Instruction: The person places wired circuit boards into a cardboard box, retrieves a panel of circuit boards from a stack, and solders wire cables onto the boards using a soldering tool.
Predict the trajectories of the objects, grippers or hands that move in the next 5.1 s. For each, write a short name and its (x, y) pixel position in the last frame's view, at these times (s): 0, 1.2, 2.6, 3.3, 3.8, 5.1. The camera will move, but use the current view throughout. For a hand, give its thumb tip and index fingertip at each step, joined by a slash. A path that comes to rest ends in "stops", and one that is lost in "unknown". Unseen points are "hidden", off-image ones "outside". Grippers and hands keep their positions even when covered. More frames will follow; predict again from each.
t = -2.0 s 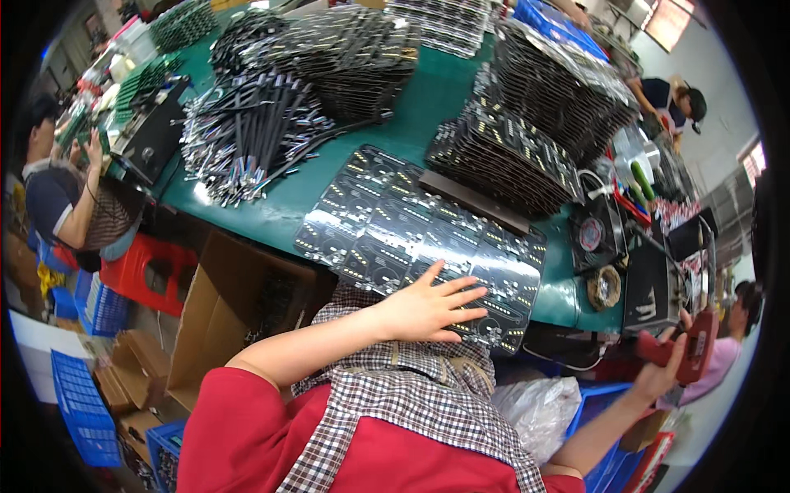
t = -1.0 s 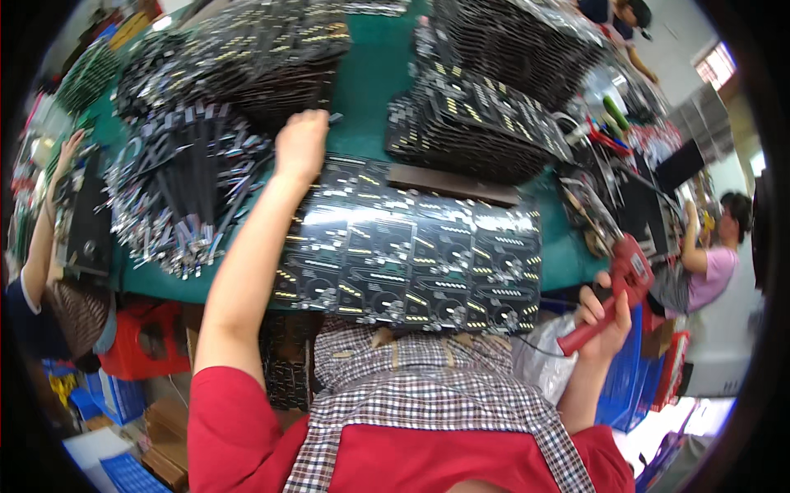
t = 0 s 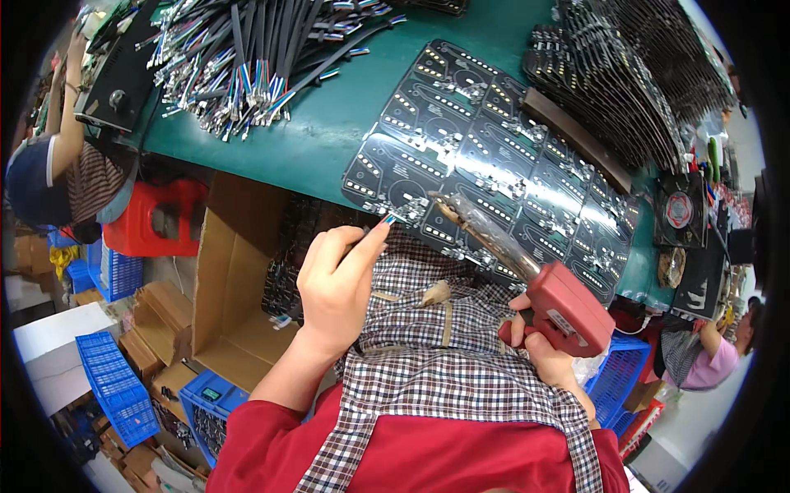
black cable with colored wires: (346, 253) (335, 285) (337, 296) (345, 296) (346, 294) (353, 296)
left hand: (376, 249)/(382, 222) (398, 256)/(398, 226) (397, 262)/(398, 231) (393, 270)/(400, 224) (400, 260)/(402, 227) (402, 262)/(407, 233)
right hand: (517, 342)/(524, 293) (507, 343)/(511, 304) (512, 339)/(513, 315) (513, 341)/(514, 309) (512, 352)/(526, 310) (519, 348)/(521, 321)

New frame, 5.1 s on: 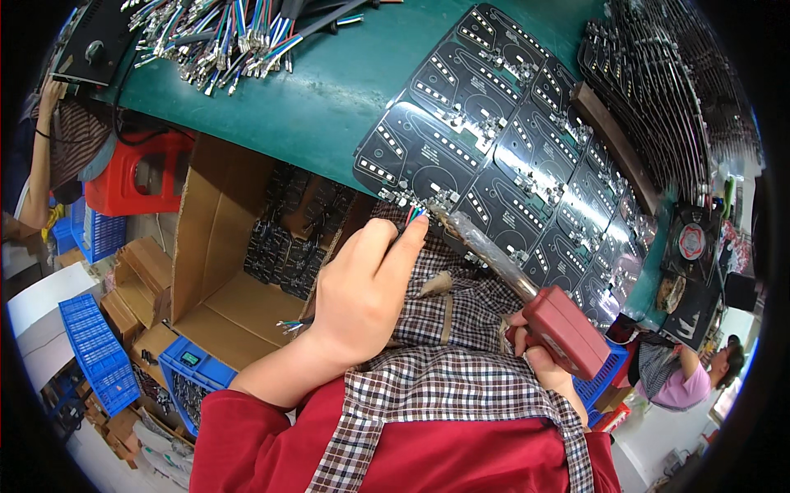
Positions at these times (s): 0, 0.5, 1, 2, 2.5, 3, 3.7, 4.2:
red soldering gun: (560, 328) (554, 329) (559, 333) (583, 331) (671, 288) (696, 274) (642, 241) (624, 201)
black cable with colored wires: (351, 290) (350, 289) (350, 289) (346, 293) (374, 273) stops
black cable with colored wires: hidden hidden hidden hidden outside outside (563, 278) (535, 260)
left hand: (406, 251)/(417, 222) (401, 256)/(415, 220) (396, 265)/(415, 221) (401, 259)/(416, 216) (415, 20)/outside outside (595, 282)/(588, 278) (565, 261)/(556, 258)
right hand: (510, 344)/(516, 318) (502, 351)/(517, 311) (507, 355)/(518, 321) (552, 370)/(545, 304) (648, 322)/(647, 263) (675, 299)/(672, 244) (596, 274)/(636, 186) (574, 248)/(616, 155)

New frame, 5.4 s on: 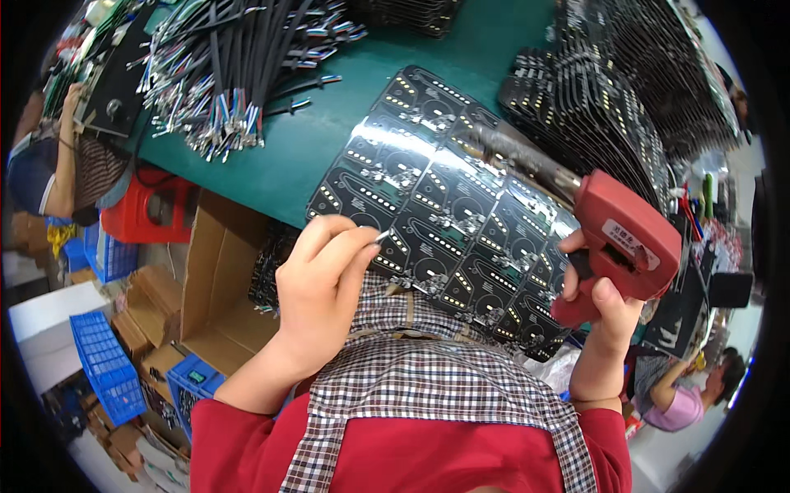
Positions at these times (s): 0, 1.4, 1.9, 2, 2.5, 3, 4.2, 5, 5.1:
red soldering gun: (620, 234) (529, 254) (522, 255) (524, 257) (516, 272) (519, 267) (522, 280) (509, 284) (516, 281)
black cable with colored wires: (333, 265) (303, 274) (298, 276) (295, 277) (288, 280) (291, 280) (296, 287) stops
left hand: (368, 246)/(375, 231) (368, 236)/(376, 198) (367, 234)/(369, 199) (363, 235)/(367, 201) (363, 224)/(362, 206) (364, 224)/(361, 207) (363, 236)/(365, 206) (367, 236)/(371, 204) (365, 235)/(372, 202)
right hand: (589, 281)/(586, 214) (492, 298)/(502, 234) (484, 299)/(494, 234) (485, 300)/(499, 233) (477, 312)/(491, 254) (477, 308)/(496, 240) (477, 320)/(498, 249) (467, 321)/(489, 258) (470, 318)/(492, 254)

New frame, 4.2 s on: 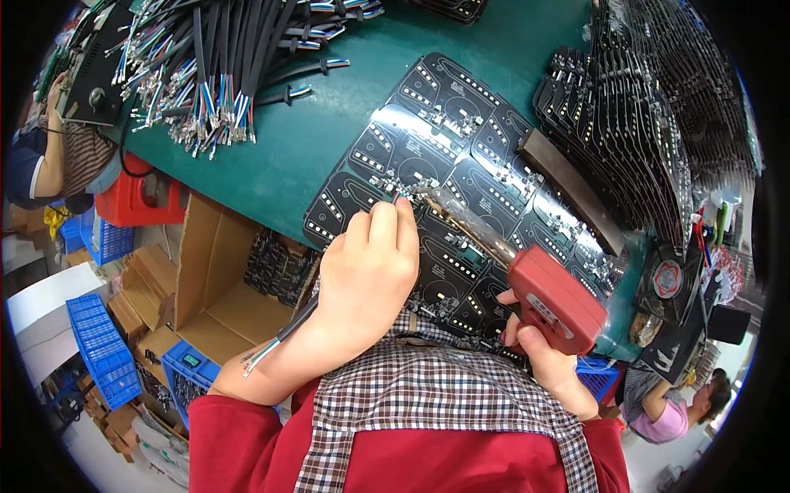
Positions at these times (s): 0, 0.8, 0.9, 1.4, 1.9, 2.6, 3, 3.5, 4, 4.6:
red soldering gun: (553, 297) (538, 298) (547, 298) (545, 300) (538, 302) (598, 312) (599, 334) (607, 347) (586, 354) (552, 333)
black cable with colored wires: (316, 299) (320, 302) (320, 302) (324, 302) (327, 304) (366, 257) (370, 263) stops
black cable with colored wires: (275, 99) (275, 99) (275, 99) (275, 99) (275, 99) (275, 99) (265, 89) (237, 55) (451, 364) (466, 357)
left hand: (391, 240)/(394, 206) (394, 239)/(401, 204) (393, 238)/(403, 201) (397, 239)/(407, 202) (397, 235)/(404, 204) (418, 294)/(391, 221) (286, 104)/(291, 85) outside (473, 354)/(505, 302) (485, 351)/(480, 342)
right hand: (506, 336)/(531, 260) (493, 332)/(520, 267) (499, 333)/(524, 265) (497, 333)/(522, 268) (491, 333)/(519, 272) (572, 340)/(574, 289) (574, 358)/(586, 308) (593, 365)/(597, 328) (531, 380)/(563, 328) (494, 333)/(549, 290)

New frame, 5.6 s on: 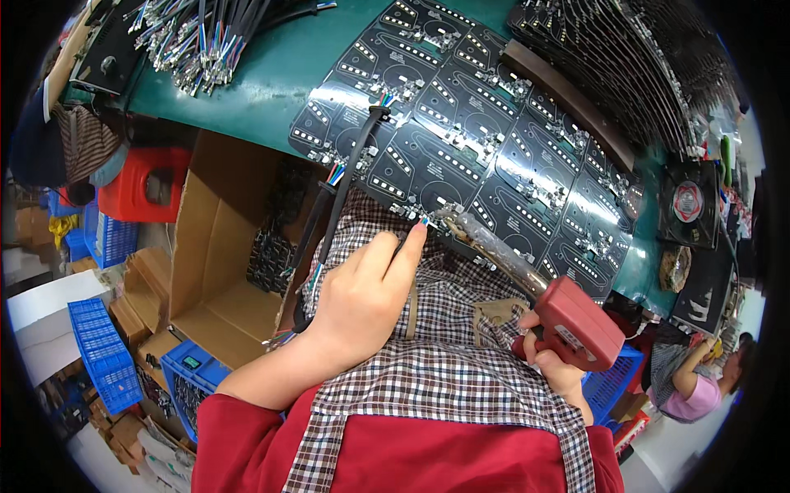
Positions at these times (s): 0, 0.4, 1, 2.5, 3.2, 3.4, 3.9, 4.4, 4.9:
red soldering gun: (573, 320) (570, 320) (566, 322) (564, 330) (566, 332) (562, 330) (552, 328) (555, 326) (562, 327)
right hand: (531, 358)/(545, 286) (534, 353)/(539, 292) (522, 357)/(536, 294) (519, 359)/(535, 299) (513, 352)/(528, 311) (518, 354)/(533, 303) (505, 353)/(516, 317) (512, 352)/(527, 298) (515, 352)/(527, 295)

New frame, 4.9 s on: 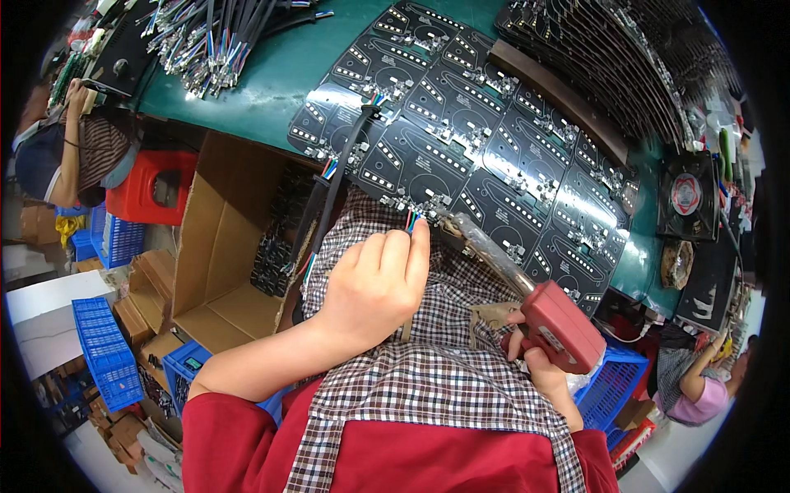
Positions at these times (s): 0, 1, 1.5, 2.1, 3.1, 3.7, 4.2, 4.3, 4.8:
red soldering gun: (559, 324) (579, 322) (599, 330) (589, 357) (665, 255) (641, 246) (633, 235) (638, 237) (651, 299)
black cable with colored wires: (352, 290) (374, 285) stops
black cable with colored wires: hidden outside (424, 191) (430, 305) (343, 258) (337, 234) (328, 224) (321, 218) (399, 269)
left hand: (404, 265)/(419, 221) outside (446, 191)/(456, 162) (448, 297)/(484, 267) (430, 251)/(469, 195) (417, 212)/(451, 185) (411, 201)/(444, 173) (409, 208)/(445, 170) (481, 284)/(509, 270)
right hand: (512, 349)/(525, 293) (551, 347)/(557, 300) (570, 356)/(575, 303) (559, 387)/(565, 330) (668, 273)/(660, 229) (625, 262)/(639, 235) (622, 251)/(631, 226) (629, 251)/(638, 224) (643, 318)/(638, 279)

